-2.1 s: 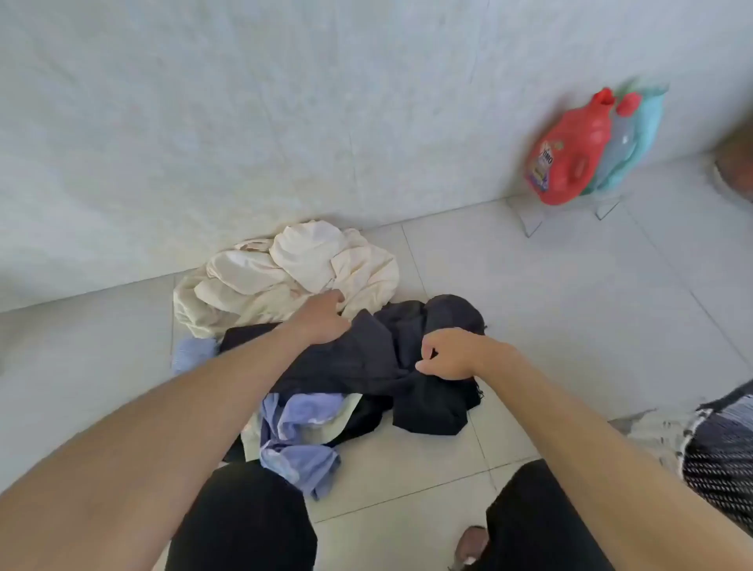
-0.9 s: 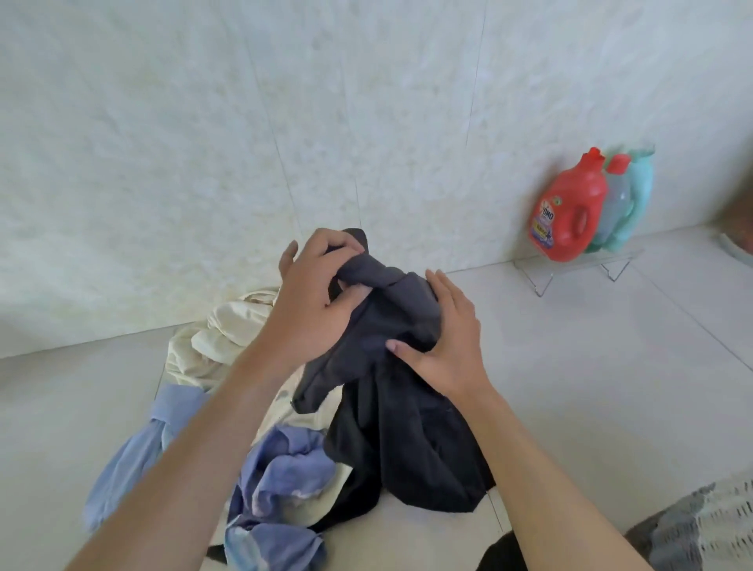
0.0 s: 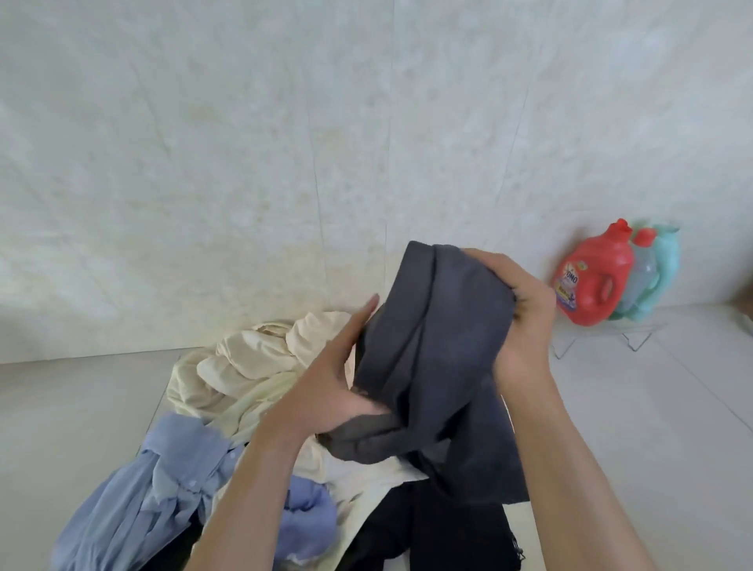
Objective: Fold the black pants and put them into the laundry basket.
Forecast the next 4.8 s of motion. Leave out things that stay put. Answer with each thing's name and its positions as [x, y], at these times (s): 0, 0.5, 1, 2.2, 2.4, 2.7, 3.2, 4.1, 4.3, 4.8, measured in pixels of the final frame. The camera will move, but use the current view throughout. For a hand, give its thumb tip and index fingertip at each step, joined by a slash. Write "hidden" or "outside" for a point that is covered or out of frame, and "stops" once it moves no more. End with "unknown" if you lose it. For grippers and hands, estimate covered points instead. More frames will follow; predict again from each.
black pants: [438, 365] [448, 391] [470, 386] [442, 334] [425, 376] [399, 386] [408, 350] [374, 408] [400, 439] [456, 377]
left hand: [388, 406]/[386, 307] [402, 410]/[383, 337] [307, 259]/[312, 257] [427, 366]/[422, 353] [392, 286]/[393, 282] [389, 267]/[382, 292] [392, 417]/[364, 285] [328, 273]/[244, 285] [378, 389]/[367, 283] [442, 365]/[423, 301]

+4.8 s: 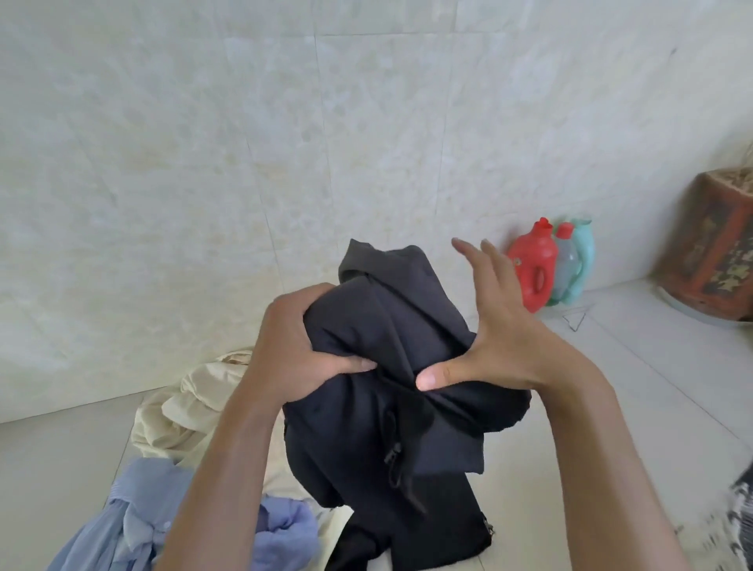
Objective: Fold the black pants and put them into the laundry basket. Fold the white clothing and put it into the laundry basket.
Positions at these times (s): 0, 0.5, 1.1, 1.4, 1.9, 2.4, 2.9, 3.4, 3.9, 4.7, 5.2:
black pants: [388, 371] outside outside stops
white garment with gray print: [288, 483] [288, 483] [288, 483] [288, 483] [288, 483] [292, 491] [322, 468] [362, 427] [415, 410] [379, 370] [414, 357]
left hand: [378, 363]/[360, 311] outside outside outside [313, 441]/[314, 420] [284, 509]/[271, 507] [307, 459]/[292, 455] [393, 330]/[385, 331] [423, 437]/[434, 356] [399, 314]/[418, 305] [382, 395]/[389, 361]
right hand: [411, 390]/[446, 241] outside outside outside [382, 444]/[384, 425] [320, 478]/[318, 452] [368, 447]/[365, 427] [371, 386]/[425, 325] [439, 321]/[426, 319] [396, 394]/[402, 324] [439, 340]/[438, 333]

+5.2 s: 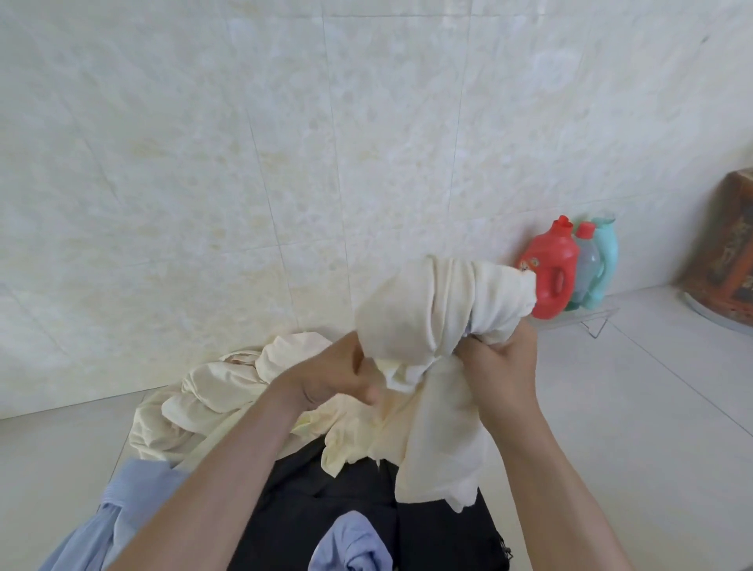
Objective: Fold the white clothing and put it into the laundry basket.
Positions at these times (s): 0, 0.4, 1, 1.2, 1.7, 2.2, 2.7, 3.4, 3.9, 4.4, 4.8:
white garment with gray print: [435, 353] [458, 334] [387, 345] [400, 340] [434, 311] [477, 295] [492, 294] [509, 293] [635, 294] outside outside
left hand: [387, 401]/[395, 363] [446, 352]/[431, 330] [343, 292]/[338, 296] [356, 283]/[372, 301] [386, 286]/[396, 301] [396, 357]/[408, 320] [454, 368]/[439, 340] [364, 308]/[383, 285] [621, 330]/[609, 287] outside outside
right hand: [454, 340]/[452, 332] [484, 328]/[485, 313] [427, 343]/[431, 319] [421, 342]/[426, 292] [458, 307]/[461, 269] [482, 305]/[528, 261] [528, 289]/[503, 265] [513, 307]/[566, 274] [615, 306]/[687, 272] outside outside

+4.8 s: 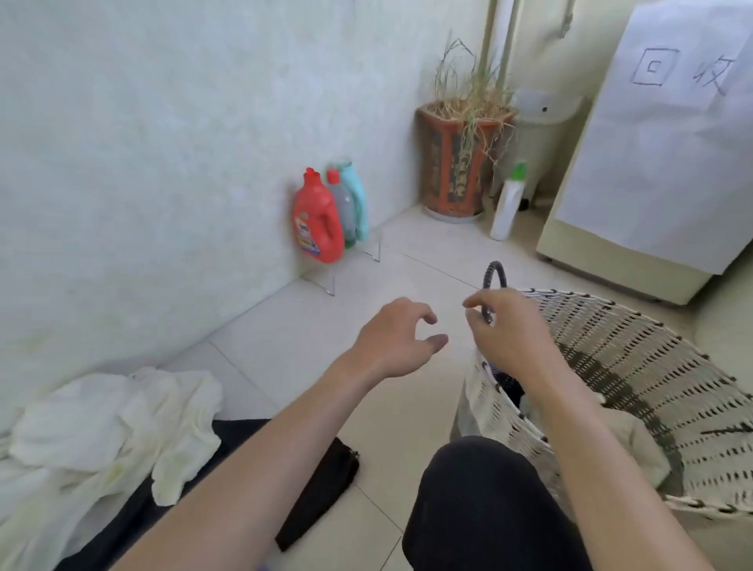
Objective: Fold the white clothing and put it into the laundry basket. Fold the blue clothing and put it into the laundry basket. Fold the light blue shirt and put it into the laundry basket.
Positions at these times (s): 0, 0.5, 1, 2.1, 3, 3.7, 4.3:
blue garment: [93, 538] [93, 538] outside [201, 299] [549, 355] hidden hidden
left hand: [446, 334]/[435, 322] outside [214, 542]/[186, 565] [217, 349]/[204, 354] [386, 289]/[389, 292] [179, 556]/[174, 558] outside
right hand: [469, 312]/[463, 308] [196, 499]/[181, 486] [172, 487]/[164, 485] [279, 266]/[274, 261] [398, 261]/[399, 249] [215, 483]/[216, 457] [151, 530]/[143, 510]

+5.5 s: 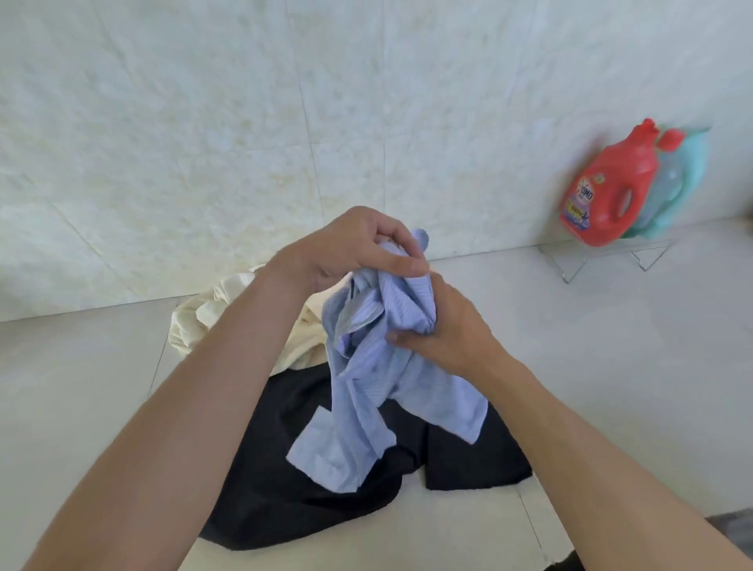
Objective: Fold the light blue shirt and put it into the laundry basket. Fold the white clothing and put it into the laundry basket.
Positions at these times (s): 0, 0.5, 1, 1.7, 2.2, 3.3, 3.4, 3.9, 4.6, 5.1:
light blue shirt: [376, 359] [447, 259] [546, 271] [513, 261] [549, 250] [708, 176] [704, 178] outside outside hidden
left hand: [423, 281]/[412, 268] [389, 155]/[377, 169] [534, 256]/[513, 156] [490, 161]/[524, 170] [509, 326]/[503, 221] [544, 291]/[534, 233] [522, 219]/[537, 231] outside outside [333, 389]/[319, 366]
right hand: [385, 336]/[411, 278] [493, 267]/[505, 264] [540, 251]/[524, 258] [549, 236]/[566, 173] [547, 217]/[537, 225] [683, 181]/[643, 164] [660, 198]/[611, 194] outside outside [447, 360]/[455, 358]

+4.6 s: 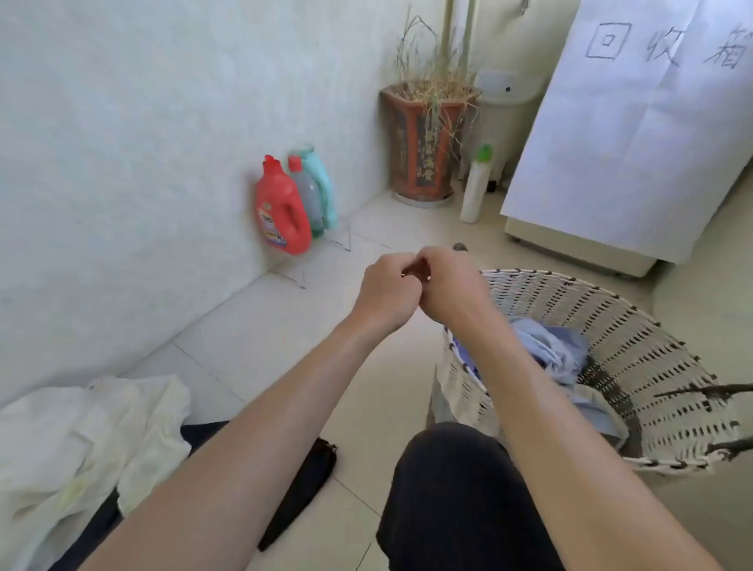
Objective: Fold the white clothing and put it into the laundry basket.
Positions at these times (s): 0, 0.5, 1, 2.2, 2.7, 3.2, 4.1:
plain white garment: [88, 453] [88, 453] [88, 453] outside [25, 473] outside outside
left hand: [405, 284]/[427, 288] outside/[37, 570] [59, 542]/[36, 549] [21, 489]/[12, 500] [96, 396]/[80, 382] [81, 413]/[66, 423] outside
right hand: [423, 280]/[415, 279] [157, 454]/[173, 442] [109, 466]/[131, 454] [90, 466]/[92, 444] [66, 426]/[77, 389] [38, 289]/[17, 308] outside/[21, 339]

